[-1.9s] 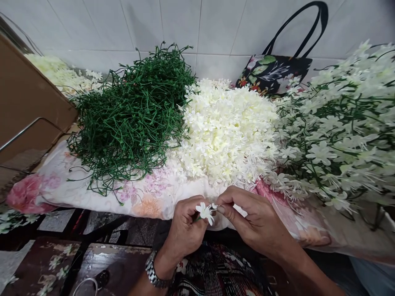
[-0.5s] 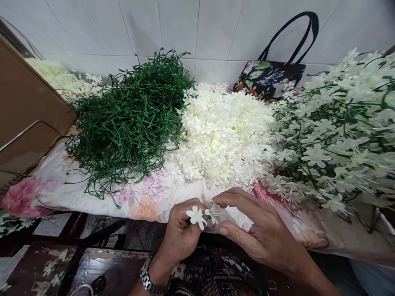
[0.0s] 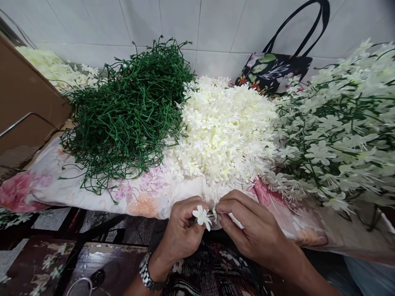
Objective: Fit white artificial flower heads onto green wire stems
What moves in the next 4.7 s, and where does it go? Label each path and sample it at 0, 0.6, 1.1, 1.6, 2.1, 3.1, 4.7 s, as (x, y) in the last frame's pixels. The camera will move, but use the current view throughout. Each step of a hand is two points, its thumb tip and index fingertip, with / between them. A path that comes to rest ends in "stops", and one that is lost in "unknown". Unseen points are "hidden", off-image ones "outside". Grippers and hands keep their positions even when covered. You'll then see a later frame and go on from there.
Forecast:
green stem with white flowers: (204, 216) (204, 211) (200, 213) (200, 213) (199, 206) (196, 210) (191, 203)
left hand: (208, 214)/(207, 231) (198, 218)/(198, 227) (206, 211)/(206, 224) (204, 208)/(213, 217) (203, 200)/(210, 212) (201, 205)/(211, 209) (201, 199)/(206, 205)
right hand: (224, 211)/(216, 217) (219, 207)/(211, 214) (222, 210)/(212, 214) (223, 208)/(216, 212) (217, 201)/(213, 205) (219, 205)/(215, 208) (219, 204)/(213, 203)

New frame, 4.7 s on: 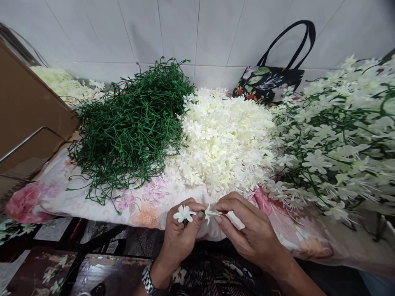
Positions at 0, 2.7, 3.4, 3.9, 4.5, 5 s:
green wire stem: hidden hidden (144, 201) (139, 200) (174, 219) (192, 229)
left hand: (202, 210)/(207, 215) (134, 178)/(139, 180) (139, 210)/(147, 217) (135, 207)/(143, 212) (162, 205)/(168, 211) (190, 212)/(193, 216)

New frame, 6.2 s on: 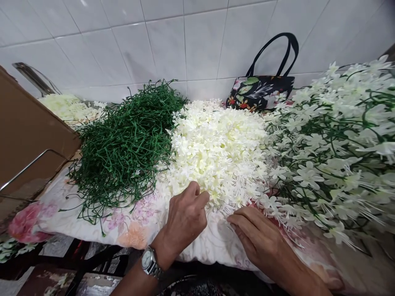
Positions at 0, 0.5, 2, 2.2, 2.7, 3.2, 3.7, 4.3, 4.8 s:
green wire stem: (190, 221) (188, 215) (200, 245) (199, 249) (194, 251) (187, 243) (187, 249) (195, 268) (196, 263)
white flower head: hidden (199, 203) (210, 231) (209, 233) (207, 233) (203, 241) (203, 243) (210, 251) (207, 248)
left hand: (193, 201)/(205, 206) (195, 200)/(197, 208) (204, 234)/(211, 245) (204, 237)/(212, 249) (202, 240)/(210, 241) (200, 235)/(206, 241) (196, 240)/(202, 245) (200, 254)/(211, 254) (198, 252)/(208, 256)
right hand: (238, 222)/(228, 224) (238, 221)/(231, 225) (220, 230)/(214, 239) (219, 231)/(214, 242) (217, 235)/(212, 244) (215, 242)/(206, 250) (213, 246)/(209, 255) (215, 247)/(212, 257) (215, 247)/(211, 257)

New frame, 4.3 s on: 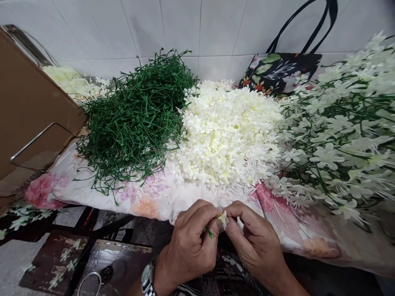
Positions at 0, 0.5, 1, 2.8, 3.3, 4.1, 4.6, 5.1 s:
green wire stem: (209, 231) (209, 228) (205, 228) (192, 200) (195, 208) (202, 224) (213, 217) (212, 211)
white flower head: (223, 218) (220, 216) (218, 218) hidden hidden (233, 215) (223, 213) (219, 209)
left hand: (213, 220)/(224, 220) (211, 219)/(222, 222) (210, 216)/(218, 224) (191, 196)/(199, 199) unknown

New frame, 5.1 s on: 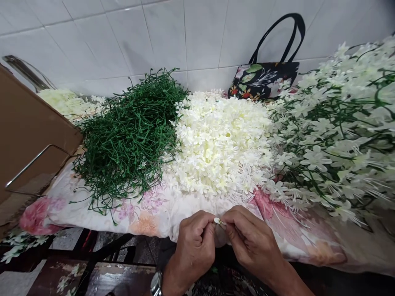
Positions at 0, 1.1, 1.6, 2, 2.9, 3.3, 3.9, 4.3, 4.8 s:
green wire stem: (211, 224) (213, 226) (208, 226) (211, 232) (209, 223) (209, 225) (210, 225) (209, 225) (213, 227)
white flower head: (218, 221) (218, 221) (218, 224) (219, 231) (214, 220) (217, 224) stops
left hand: (208, 220)/(218, 230) (208, 222)/(218, 236) (210, 220)/(217, 231) (208, 225)/(217, 234) (205, 219)/(213, 229) (207, 223)/(215, 235) (207, 221)/(213, 238) (207, 219)/(213, 230) (207, 225)/(218, 230)
right hand: (227, 221)/(223, 229) (228, 221)/(222, 229) (224, 225)/(217, 220) (228, 230)/(222, 234) (219, 220)/(217, 228) (224, 224)/(223, 232) (223, 223)/(219, 230) (224, 225)/(220, 227) (230, 227)/(224, 230)

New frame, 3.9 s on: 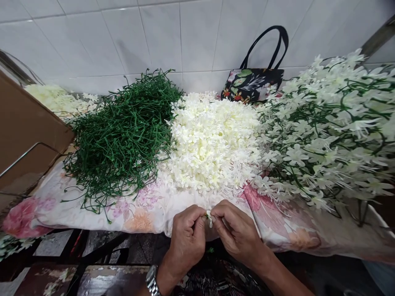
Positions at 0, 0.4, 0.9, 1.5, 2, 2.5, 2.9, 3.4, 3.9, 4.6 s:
green wire stem: (204, 219) (203, 218) (207, 220) (207, 217) (206, 217) (197, 230) (197, 234) (182, 202) (197, 191) (172, 195)
white flower head: (209, 216) (210, 217) (212, 217) (212, 214) (210, 214) (202, 223) (194, 232) (186, 198) hidden hidden
left hand: (201, 215)/(206, 230) (201, 213)/(207, 223) (201, 218)/(212, 223) (201, 216)/(212, 220) (201, 214)/(210, 221) (188, 213)/(190, 212) (210, 233)/(212, 235) (185, 199)/(194, 195) (184, 191)/(197, 190) (192, 197)/(181, 197)
right hand: (216, 216)/(212, 222) (217, 218)/(213, 219) (222, 218)/(217, 221) (219, 214)/(217, 221) (217, 213)/(214, 218) (215, 230)/(208, 236) (215, 249)/(202, 245) (233, 206)/(230, 207) (236, 205)/(231, 211) (228, 206)/(222, 214)

